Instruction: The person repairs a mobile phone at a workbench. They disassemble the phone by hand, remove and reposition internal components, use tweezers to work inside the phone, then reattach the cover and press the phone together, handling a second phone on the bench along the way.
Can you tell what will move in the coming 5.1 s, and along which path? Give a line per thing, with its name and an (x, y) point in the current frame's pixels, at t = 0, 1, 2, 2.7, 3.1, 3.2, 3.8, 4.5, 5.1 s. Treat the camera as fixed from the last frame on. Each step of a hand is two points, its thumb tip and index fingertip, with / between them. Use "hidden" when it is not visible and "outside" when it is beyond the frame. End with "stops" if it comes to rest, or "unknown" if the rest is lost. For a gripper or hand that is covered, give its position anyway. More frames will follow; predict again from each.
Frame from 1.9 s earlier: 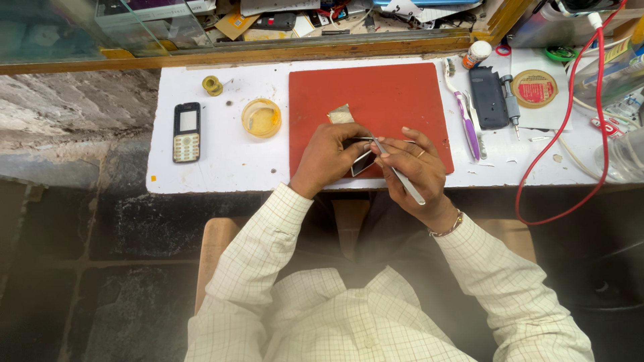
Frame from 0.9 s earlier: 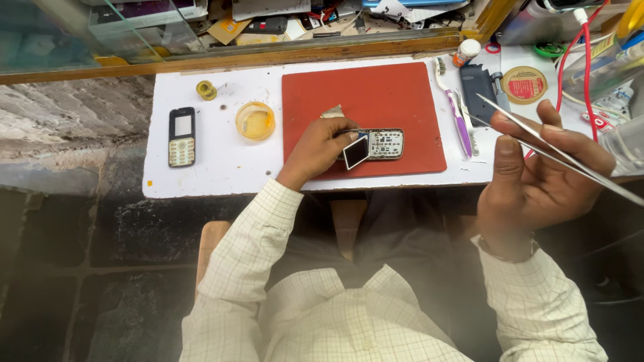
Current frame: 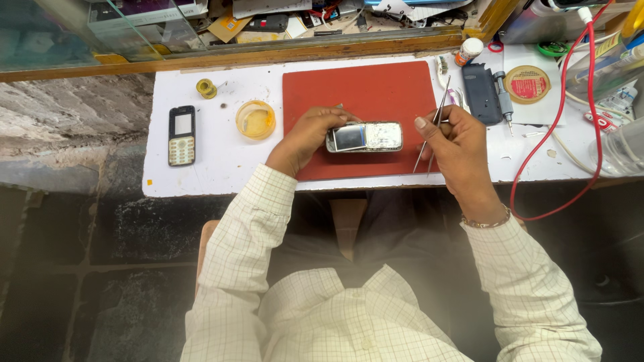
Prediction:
opened phone body with screen: (365, 138) (385, 139) (372, 156) (368, 147) (353, 139) (353, 137) (351, 133) (366, 160) (374, 148)
metal tweezers: (434, 125) (425, 137) (423, 142) (432, 113) (450, 100) (444, 106) stops
left hand: (348, 114)/(364, 119) (372, 142)/(374, 126) (379, 138)/(382, 128) (370, 122)/(370, 117) (339, 113)/(345, 108) (333, 116)/(337, 106) (324, 123)/(321, 109) (364, 157)/(360, 136) (371, 149)/(375, 129)
right hand: (419, 121)/(424, 124) (405, 129)/(402, 133) (399, 140)/(391, 141) (419, 124)/(417, 121) (446, 112)/(457, 103) (447, 112)/(461, 99) (374, 166)/(382, 117) (390, 154)/(386, 121) (499, 101)/(506, 90)

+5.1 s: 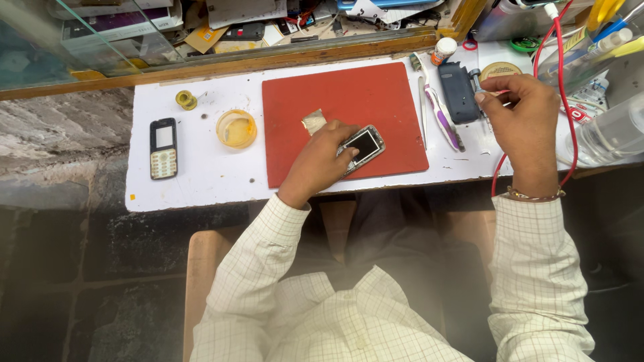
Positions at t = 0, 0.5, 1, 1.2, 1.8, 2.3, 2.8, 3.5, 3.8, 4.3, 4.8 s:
left hand: (357, 151)/(359, 131) (362, 168)/(349, 138) (363, 164)/(348, 147) (362, 164)/(348, 146) (361, 164)/(348, 147) (358, 165)/(348, 145) (358, 165)/(344, 145) (357, 164)/(343, 147) (358, 165)/(344, 148) (358, 165)/(344, 147) (307, 145)/(288, 128)
right hand: (479, 97)/(485, 86) (421, 121)/(432, 94) (358, 186)/(374, 132) (352, 194)/(359, 140) (358, 183)/(373, 131) (351, 201)/(352, 143) (350, 186)/(368, 128) (361, 195)/(365, 154) (359, 185)/(375, 143) (352, 178)/(372, 128) (363, 171)/(385, 120)

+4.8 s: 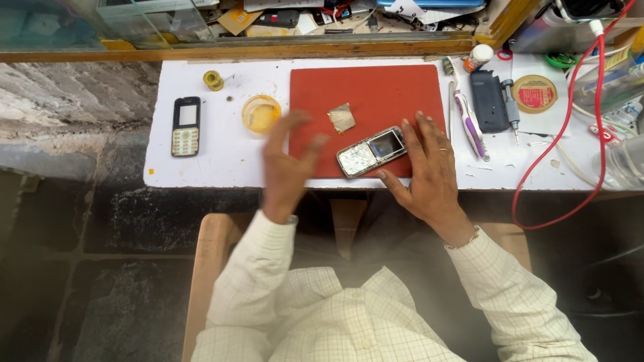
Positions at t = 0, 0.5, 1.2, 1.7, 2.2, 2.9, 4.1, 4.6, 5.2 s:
opened phone body with screen: (371, 152) (372, 152) (403, 144) (414, 140) (410, 141) (399, 140) (404, 139) (400, 141) (398, 144)
black phone front cover with keypad: (186, 127) (183, 125) (209, 145) (303, 123) (297, 132) stops
small square beige foil pad: (341, 118) (341, 118) (341, 118) (341, 118) (343, 118) (345, 128) (446, 126) stops
left hand: (325, 140)/(309, 120) (201, 132)/(153, 112) (216, 151)/(213, 142) (302, 133)/(292, 114) (349, 134)/(336, 101) (357, 129)/(350, 110) (411, 165)/(412, 114) (407, 168)/(412, 117) (405, 163)/(407, 116)
right hand: (378, 171)/(406, 122) (384, 177)/(396, 118) (414, 161)/(427, 104) (430, 142)/(436, 103) (427, 148)/(431, 104) (408, 152)/(416, 133) (457, 121)/(463, 117) (456, 123)/(461, 117) (452, 123)/(457, 118)

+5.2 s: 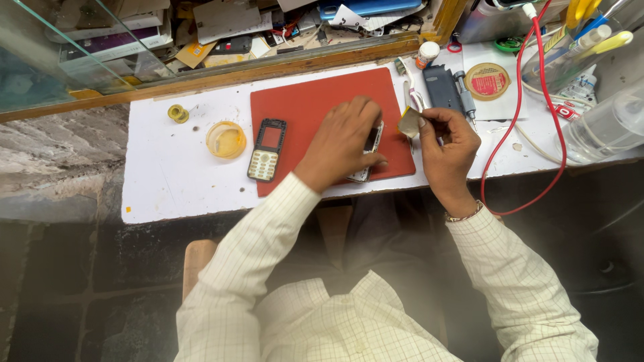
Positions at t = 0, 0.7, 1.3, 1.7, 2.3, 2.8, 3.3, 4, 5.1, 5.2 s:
small square beige foil pad: (410, 123) (370, 133) (366, 135) (365, 135) hidden hidden hidden hidden (346, 149) (348, 149)
left hand: (382, 164)/(374, 119) (355, 179)/(348, 161) (359, 180)/(359, 138) (357, 170)/(359, 143) (361, 135)/(351, 135) (360, 137)/(350, 137) (351, 163)/(342, 143) (287, 176)/(258, 155) (340, 155)/(340, 149) (338, 151)/(338, 147)
right hand: (421, 119)/(425, 113) (382, 126)/(384, 122) (375, 128)/(378, 123) (374, 130)/(377, 125) (378, 130)/(381, 125) (387, 127)/(387, 126) (367, 164)/(382, 121) (378, 172)/(370, 105) (365, 169)/(371, 110) (364, 166)/(371, 108)

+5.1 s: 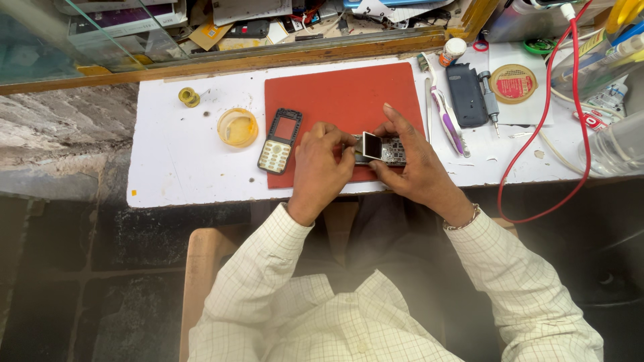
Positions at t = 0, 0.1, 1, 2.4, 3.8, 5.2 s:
black phone front cover with keypad: (280, 141) (280, 141) (280, 141) (280, 141) (280, 141) (363, 139)
small square beige foil pad: (357, 145) (359, 145) (368, 140) (371, 148) hidden hidden
left hand: (351, 150)/(352, 144) (349, 146)/(350, 142) (359, 136)/(372, 111) (352, 172)/(376, 155) (342, 171)/(354, 156) (363, 184)/(348, 165)
right hand: (375, 166)/(388, 107) (374, 163)/(387, 104) (376, 162)/(395, 101) (385, 166)/(397, 125) (382, 162)/(375, 152) (367, 212)/(370, 169)

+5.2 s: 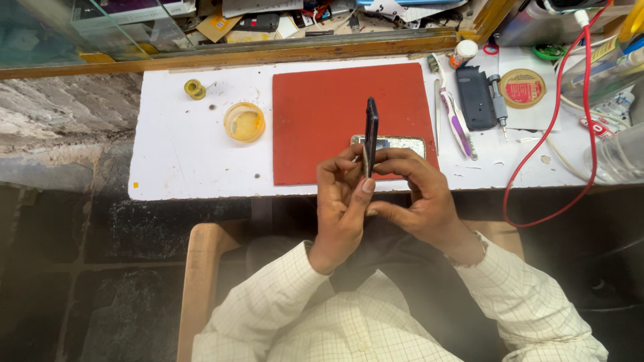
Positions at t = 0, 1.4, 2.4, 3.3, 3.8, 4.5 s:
black phone front cover with keypad: (370, 139) (386, 150) (386, 149) (381, 136) (387, 125) (380, 156)
left hand: (368, 183)/(354, 164) (361, 164)/(369, 142) (364, 168)/(367, 143) (372, 149)/(366, 125) (364, 140)/(367, 123) (348, 126)/(364, 122)
right hand: (371, 211)/(376, 169) (416, 176)/(414, 148) (403, 172)/(399, 148) (403, 151)/(399, 129) (406, 144)/(403, 123) (386, 164)/(392, 118)

